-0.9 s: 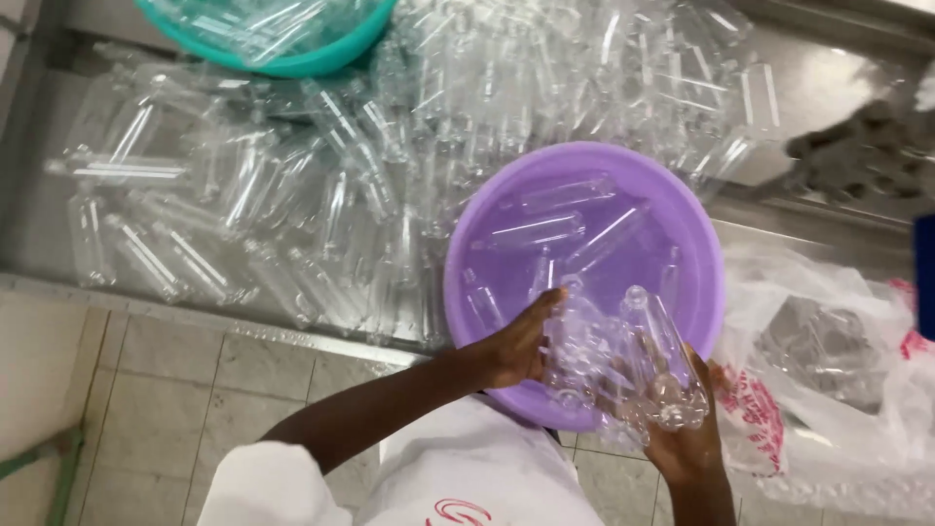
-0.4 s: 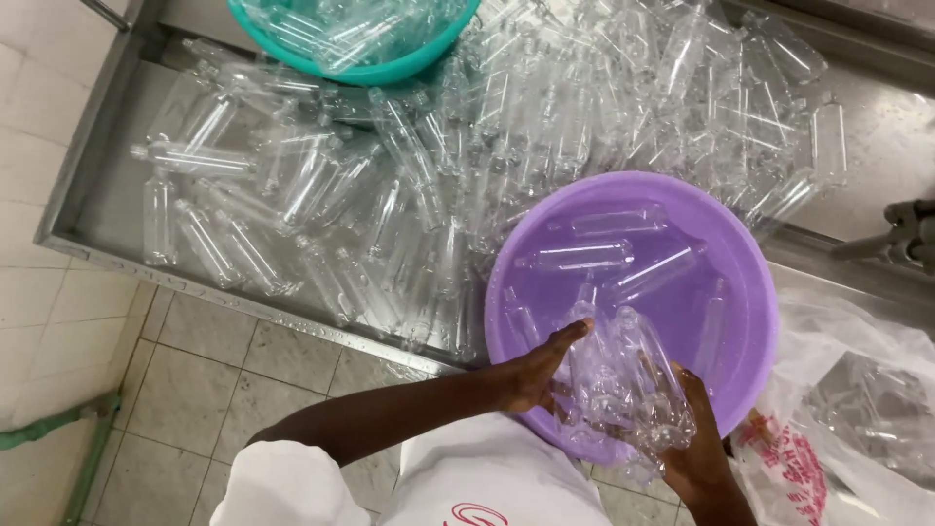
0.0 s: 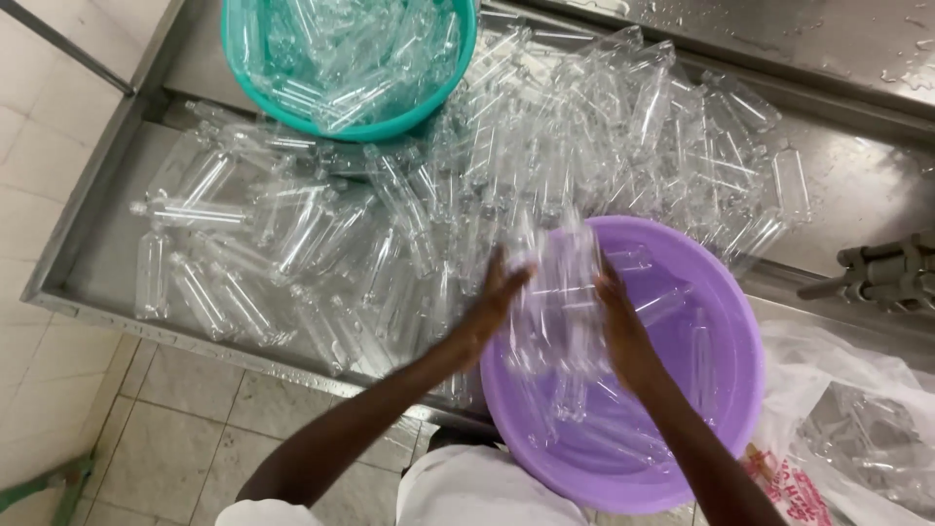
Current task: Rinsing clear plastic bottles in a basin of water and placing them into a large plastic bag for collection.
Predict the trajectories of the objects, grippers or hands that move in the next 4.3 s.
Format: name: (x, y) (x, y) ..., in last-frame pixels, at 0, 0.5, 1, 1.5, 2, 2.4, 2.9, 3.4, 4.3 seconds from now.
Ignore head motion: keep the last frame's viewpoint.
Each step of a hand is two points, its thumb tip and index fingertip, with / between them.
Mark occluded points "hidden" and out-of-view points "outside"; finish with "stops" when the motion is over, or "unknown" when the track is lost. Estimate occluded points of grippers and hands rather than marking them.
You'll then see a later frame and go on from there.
bunch of clear plastic bottles: (555, 297) (520, 136) hidden hidden hidden hidden hidden hidden hidden
clear plastic bottle: hidden (582, 369) (582, 369) (582, 369) (582, 369) (595, 379) (602, 398) (572, 367) (577, 323)
clear plastic bottle: (654, 310) (654, 310) (654, 310) (654, 310) (654, 310) (654, 310) (654, 310) (666, 309) (644, 337)
left hand: (541, 256)/(502, 239) (508, 170)/(488, 127) (512, 180)/(491, 129) (548, 347)/(554, 323) (590, 360)/(549, 316) (617, 378)/(613, 364) (629, 390)/(606, 373) (614, 399)/(584, 362) (618, 342)/(594, 292)
right hand: (605, 280)/(610, 253) (519, 181)/(548, 116) (563, 189)/(602, 141) (658, 423)/(659, 382) (672, 413)/(651, 380) (631, 380)/(653, 359) (662, 321)/(677, 321) (647, 311)/(708, 285) (611, 345)/(663, 316)

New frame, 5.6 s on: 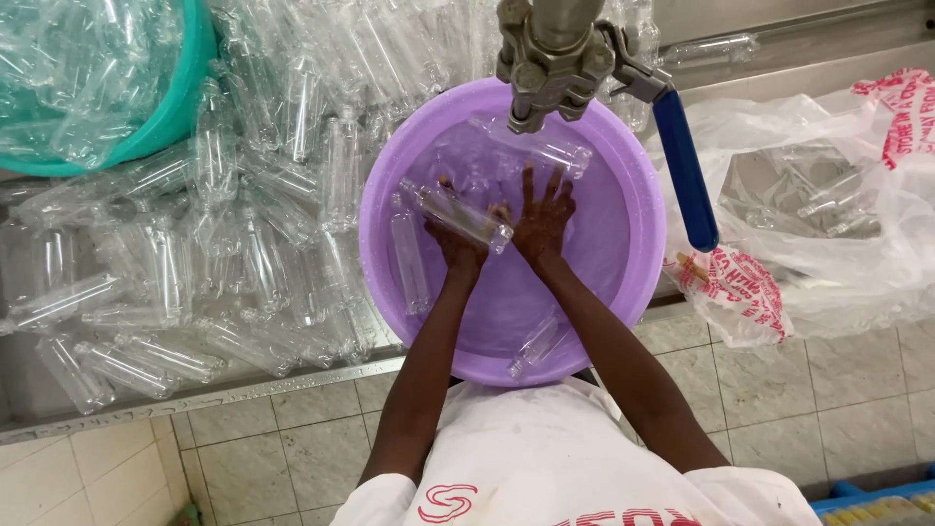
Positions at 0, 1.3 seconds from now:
left hand: (495, 214)/(447, 190) (480, 189)/(428, 184)

